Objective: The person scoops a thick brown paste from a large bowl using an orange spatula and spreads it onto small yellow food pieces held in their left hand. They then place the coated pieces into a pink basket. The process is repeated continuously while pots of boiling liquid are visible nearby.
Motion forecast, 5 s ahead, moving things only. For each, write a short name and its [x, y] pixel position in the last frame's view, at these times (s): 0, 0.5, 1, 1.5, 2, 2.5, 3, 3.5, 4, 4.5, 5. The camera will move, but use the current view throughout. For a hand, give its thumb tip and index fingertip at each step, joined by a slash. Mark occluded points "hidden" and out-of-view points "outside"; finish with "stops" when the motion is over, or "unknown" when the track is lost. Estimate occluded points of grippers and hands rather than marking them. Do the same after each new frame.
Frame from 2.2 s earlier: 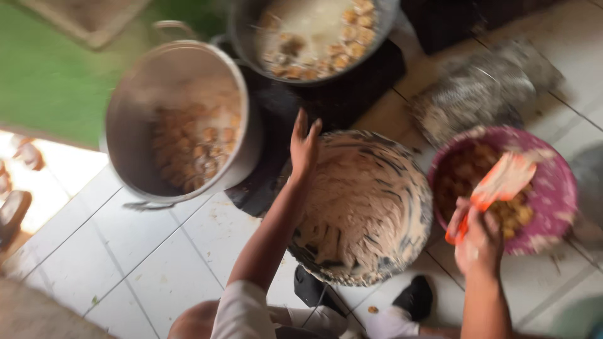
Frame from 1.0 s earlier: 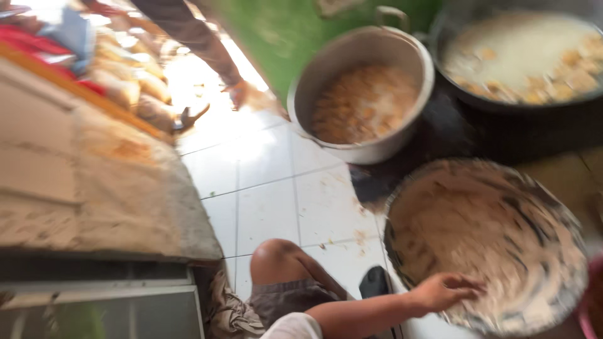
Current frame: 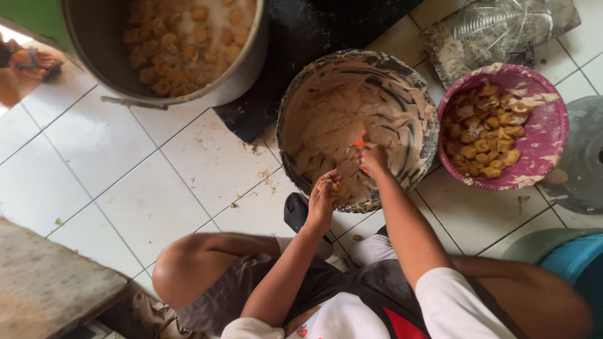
orange spatula: [361, 141] [363, 126] [375, 139] [340, 195] [356, 177] [368, 160] [373, 155] [374, 153] [369, 156] [367, 144] [373, 130]
yellow fried tofu piece: [334, 187] [335, 177] [352, 177] [279, 185] [308, 160] [330, 162] [342, 160] [329, 145] [324, 142] [334, 125] [334, 121]
left hand: [329, 184]/[335, 176] [338, 175]/[335, 164] [352, 175]/[355, 169] [273, 186]/[274, 189] [303, 163]/[308, 158] [322, 170]/[329, 146] [345, 176]/[336, 143] [340, 145]/[333, 134] [331, 148]/[333, 128] [347, 136]/[334, 120] [344, 128]/[334, 113]
right hand: [360, 146]/[355, 147] [367, 135]/[361, 141] [366, 166]/[369, 164] [350, 196]/[349, 198] [370, 185]/[364, 196] [384, 172]/[384, 162] [389, 171]/[391, 160] [392, 167]/[396, 156] [393, 173]/[394, 161] [386, 154]/[377, 160] [387, 145]/[375, 153]

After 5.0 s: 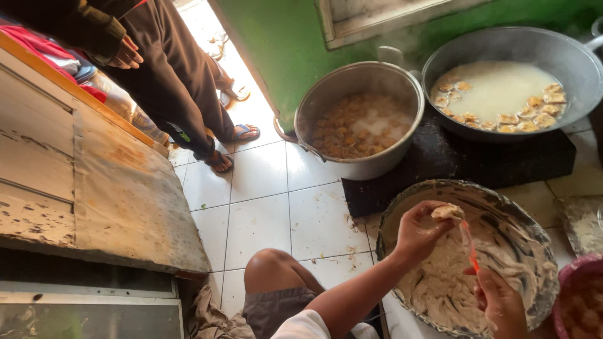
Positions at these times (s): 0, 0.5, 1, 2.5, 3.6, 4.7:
orange spatula: [471, 252] [453, 256] [513, 270] hidden [473, 271] [433, 289]
yellow fried tofu piece: [448, 213] [437, 208] [462, 174] hidden hidden hidden
yellow fried tofu piece: hidden hidden hidden hidden [432, 271] [406, 251]
left hand: [454, 221]/[450, 208] [443, 216]/[442, 206] [471, 174]/[467, 173] [428, 288]/[436, 277] [429, 270]/[427, 264] [407, 250]/[401, 250]
right hand: [480, 271]/[464, 274] [471, 275]/[458, 277] [519, 291]/[499, 286] [540, 251]/[551, 253] [467, 282]/[466, 277] [437, 303]/[429, 310]

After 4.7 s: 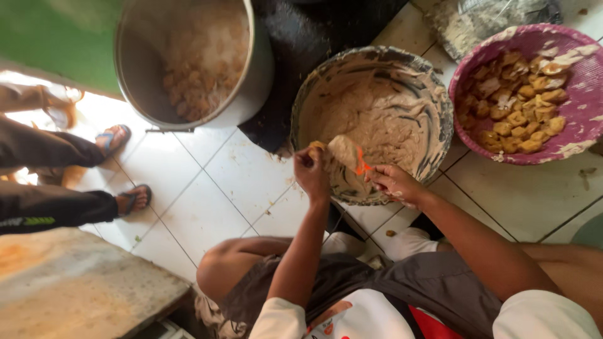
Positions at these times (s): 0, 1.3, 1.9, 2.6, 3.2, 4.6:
orange spatula: [358, 163] [366, 130] [372, 122] [355, 134] [351, 128] [550, 52]
yellow fried tofu piece: [318, 149] [334, 128] [333, 127] [321, 122] [307, 112] hidden
left hand: [317, 148]/[314, 151] [337, 134]/[334, 128] [331, 144]/[324, 123] [323, 128]/[318, 110] [313, 119]/[305, 106] [337, 72]/[333, 66]
right hand: [366, 174]/[365, 181] [384, 142]/[380, 141] [385, 137]/[390, 127] [378, 151]/[384, 137] [374, 141]/[368, 148] [516, 66]/[516, 75]

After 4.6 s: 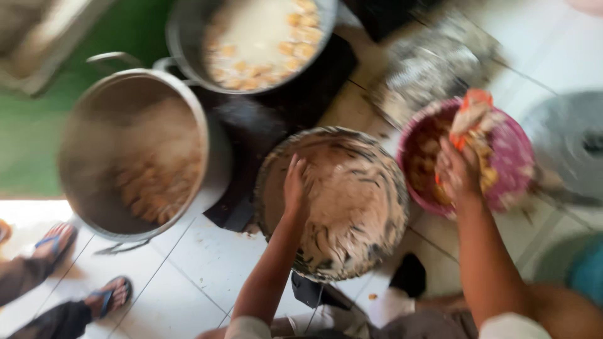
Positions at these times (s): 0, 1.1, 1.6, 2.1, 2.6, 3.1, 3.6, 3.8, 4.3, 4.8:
orange spatula: [464, 130] [392, 140] [300, 177] [332, 172] [331, 205] [336, 210] [332, 213] [330, 211] [336, 202] [328, 214]
yellow fried tofu piece: hidden [368, 173] [350, 191] [328, 212] [322, 209] [316, 218] [307, 218] [298, 217] [277, 211] [291, 219]
left hand: [297, 162]/[294, 155] [320, 224]/[323, 211] [293, 202]/[292, 199] [317, 209]/[325, 205] [318, 214]/[318, 208] [318, 231]/[302, 206] [316, 222]/[303, 206] [305, 221]/[294, 208] [281, 222]/[269, 208] [297, 226]/[286, 214]
right hand: [443, 142]/[445, 149] [378, 172]/[386, 168] [301, 212]/[302, 202] [328, 204]/[327, 201] [349, 219]/[341, 220] [347, 221]/[343, 210] [344, 226]/[343, 214] [342, 225]/[342, 212] [353, 216]/[353, 202] [347, 227]/[342, 223]

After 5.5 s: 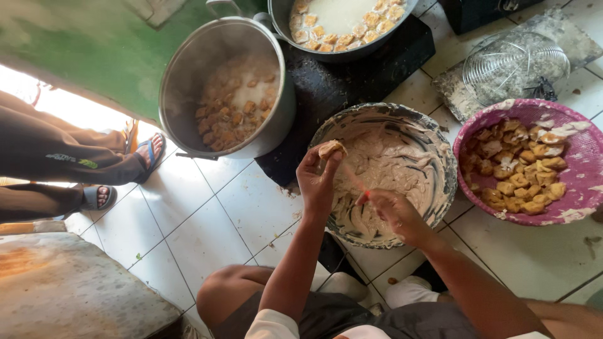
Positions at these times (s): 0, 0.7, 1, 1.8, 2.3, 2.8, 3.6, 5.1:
orange spatula: [360, 186] [432, 153] [522, 145] [495, 196] [428, 187] [364, 204] [358, 198] [392, 196]
yellow fried tofu piece: [331, 149] [347, 56] hidden hidden hidden hidden hidden hidden
yellow fried tofu piece: hidden hidden hidden hidden [408, 211] [306, 242] [342, 218] [364, 200]
left hand: [339, 155]/[335, 146] [336, 71]/[332, 66] [343, 114]/[341, 102] [365, 221]/[369, 213] [391, 209]/[400, 211] [305, 238]/[303, 236] [342, 220]/[341, 220] [358, 213]/[359, 188]
right hand: [375, 194]/[362, 206] [441, 159]/[418, 168] [517, 154]/[496, 155] [510, 211]/[510, 210] [421, 208]/[421, 206] [376, 215]/[371, 208] [355, 224]/[358, 214] [403, 207]/[404, 199]

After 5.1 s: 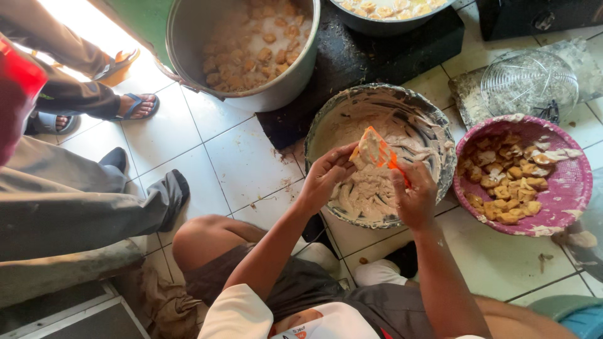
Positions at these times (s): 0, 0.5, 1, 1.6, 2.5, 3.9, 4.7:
orange spatula: [385, 158] [386, 157] [399, 150] [386, 161] [373, 153] [494, 184] [477, 182]
yellow fried tofu piece: [358, 156] [359, 146] [340, 126] [348, 137] [333, 116] hidden hidden
left hand: [349, 167]/[356, 145] [363, 154]/[359, 134] [340, 134]/[338, 114] [346, 144]/[348, 127] [338, 127]/[338, 120] [365, 197]/[369, 192] [372, 214]/[376, 211]
right hand: [393, 171]/[396, 164] [389, 173]/[398, 165] [403, 167]/[409, 160] [392, 180]/[394, 173] [387, 173]/[370, 177] [482, 203]/[485, 202] [477, 191]/[478, 193]

